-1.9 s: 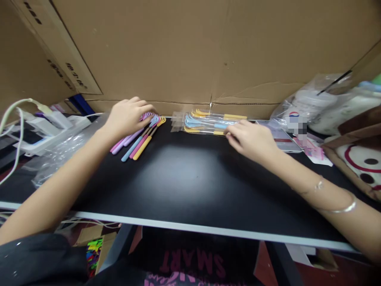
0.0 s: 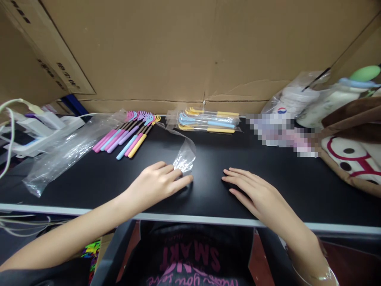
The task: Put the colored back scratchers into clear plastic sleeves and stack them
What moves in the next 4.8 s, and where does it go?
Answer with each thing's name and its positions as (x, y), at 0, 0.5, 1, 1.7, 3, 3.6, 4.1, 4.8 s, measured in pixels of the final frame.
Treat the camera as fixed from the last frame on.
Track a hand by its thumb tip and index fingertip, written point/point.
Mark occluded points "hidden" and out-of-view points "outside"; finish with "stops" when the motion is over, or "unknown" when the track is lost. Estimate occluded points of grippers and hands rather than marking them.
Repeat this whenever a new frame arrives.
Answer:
clear plastic sleeve: (182, 147) (208, 164) (213, 167) (214, 172) (207, 142) (200, 151) (199, 148) (191, 143)
blue back scratcher: (135, 136) (135, 136) (135, 136) (135, 136) (135, 136) (135, 136) (135, 137) (158, 116)
left hand: (181, 176)/(187, 178) (203, 207)/(214, 198) (182, 160)/(190, 152) (173, 178)/(182, 171) (169, 137)/(172, 140) (160, 149)/(165, 146) (142, 134)/(132, 134) (159, 123)/(154, 128)
right hand: (232, 187)/(222, 181) (224, 201)/(213, 186) (241, 215)/(234, 195) (256, 187)/(245, 177) (247, 143)/(246, 147) (247, 161)/(237, 166) (244, 160)/(236, 165) (233, 156)/(224, 159)

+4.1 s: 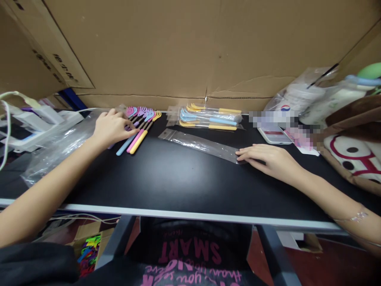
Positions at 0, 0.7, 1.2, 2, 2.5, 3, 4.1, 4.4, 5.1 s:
clear plastic sleeve: (200, 145) (192, 140) (188, 135) (199, 141) (201, 117) (175, 136) (179, 148) (180, 146) (191, 142)
blue back scratcher: (136, 133) (160, 111) (222, 117) (253, 113) (257, 115) (242, 138) (220, 154) (216, 151) (216, 144)
left hand: (143, 130)/(132, 130) (160, 119)/(155, 124) (228, 122)/(220, 128) (213, 150)/(214, 144) (217, 124)/(219, 119) (186, 141)/(189, 131) (196, 156)/(202, 146) (192, 158)/(200, 134) (178, 147)/(183, 132)
right hand: (246, 158)/(237, 163) (235, 154)/(226, 157) (233, 149)/(231, 139) (258, 127)/(255, 133) (259, 126)/(256, 132) (254, 143)/(255, 151) (235, 159)/(233, 162) (232, 155)/(229, 157) (232, 147)/(231, 147)

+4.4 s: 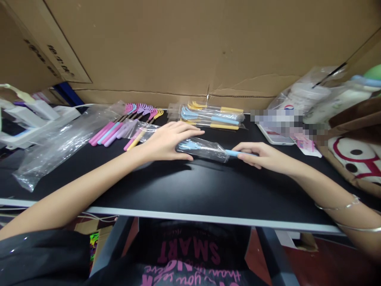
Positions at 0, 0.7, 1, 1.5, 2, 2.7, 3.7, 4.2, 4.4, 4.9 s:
clear plastic sleeve: (181, 145) (192, 141) (195, 141) (198, 143) (199, 144) (204, 142) (205, 137) (206, 139) (206, 137) (203, 141)
blue back scratcher: (219, 151) (220, 144) (213, 143) (213, 144) (210, 145) (211, 143) (206, 140) (208, 138) (208, 138) (205, 142)
left hand: (193, 158)/(202, 133) (179, 146)/(184, 131) (181, 147)/(186, 133) (183, 148)/(188, 133) (183, 150)/(190, 132) (181, 146)/(183, 131) (183, 148)/(185, 136) (183, 152)/(188, 140) (181, 144)/(185, 138) (181, 147)/(181, 141)
right hand: (235, 155)/(231, 157) (235, 147)/(233, 147) (229, 149)/(227, 145) (231, 148)/(230, 145) (229, 150)/(235, 143) (235, 145)/(231, 142) (242, 134)/(230, 134) (242, 133)/(236, 134) (244, 131)/(241, 136) (241, 133)/(241, 146)

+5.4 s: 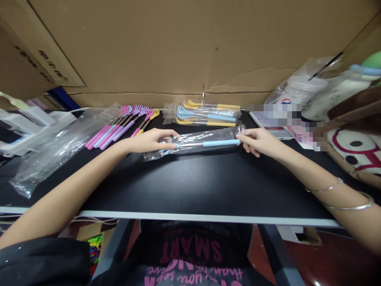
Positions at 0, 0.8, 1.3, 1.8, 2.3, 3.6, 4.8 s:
clear plastic sleeve: (192, 144) (191, 145) (191, 145) (190, 146) (190, 146) (179, 145) (188, 144)
blue back scratcher: (201, 145) (199, 146) (200, 147) (200, 147) (200, 147) (189, 149) (195, 143)
left hand: (178, 147)/(180, 141) (182, 147)/(190, 145) (182, 149)/(192, 146) (183, 149)/(191, 146) (183, 150)/(191, 145) (216, 155)/(221, 152) (191, 141)/(191, 140)
right hand: (231, 136)/(238, 146) (235, 144)/(245, 148) (225, 144)/(235, 147) (229, 146)/(224, 147) (234, 148)/(224, 147) (224, 162)/(219, 153) (225, 149)/(219, 143)

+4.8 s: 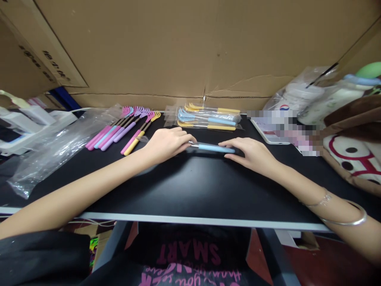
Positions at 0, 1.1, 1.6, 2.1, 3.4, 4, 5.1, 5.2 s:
clear plastic sleeve: (189, 146) (207, 131) (206, 107) (204, 113) stops
blue back scratcher: (195, 146) (213, 131) (212, 106) (208, 113) stops
clear plastic sleeve: hidden hidden hidden hidden (74, 140) (92, 129) (201, 142) (202, 142)
left hand: (191, 144)/(192, 142) (171, 126)/(166, 128) (175, 102)/(173, 103) (173, 106)/(171, 105) (65, 149)/(62, 143) (72, 136)/(74, 132) (176, 134)/(182, 133) (175, 134)/(181, 133)
right hand: (226, 152)/(219, 147) (247, 128)/(244, 130) (240, 103)/(237, 103) (234, 112)/(232, 112) (270, 182)/(260, 167) (269, 181)/(260, 168) (231, 139)/(226, 143) (233, 139)/(229, 142)

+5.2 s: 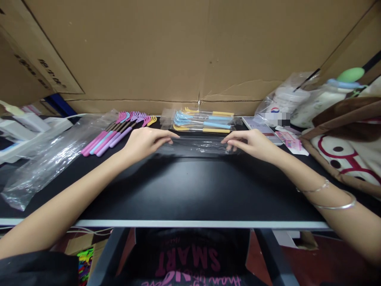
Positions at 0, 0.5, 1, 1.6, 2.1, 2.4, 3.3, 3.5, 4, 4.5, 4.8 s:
clear plastic sleeve: (196, 145) (196, 147) (197, 150) (197, 147) (200, 142) (200, 141) (172, 114) (189, 142) (203, 153) (196, 149) (195, 148)
left hand: (170, 138)/(176, 137) (167, 143)/(170, 144) (168, 145)/(169, 144) (168, 143)/(168, 142) (165, 140)/(167, 138) (166, 137)/(167, 137) (147, 118)/(149, 119) (177, 150)/(181, 151) (193, 187)/(203, 171) (194, 189)/(206, 171) (190, 173)/(197, 161)
right hand: (226, 141)/(223, 145) (225, 145)/(226, 144) (224, 151)/(225, 147) (223, 150)/(224, 146) (230, 140)/(233, 137) (231, 139)/(234, 137) (234, 130)/(238, 127) (226, 141)/(226, 141) (212, 161)/(201, 149) (211, 163)/(201, 152) (209, 171)/(198, 158)

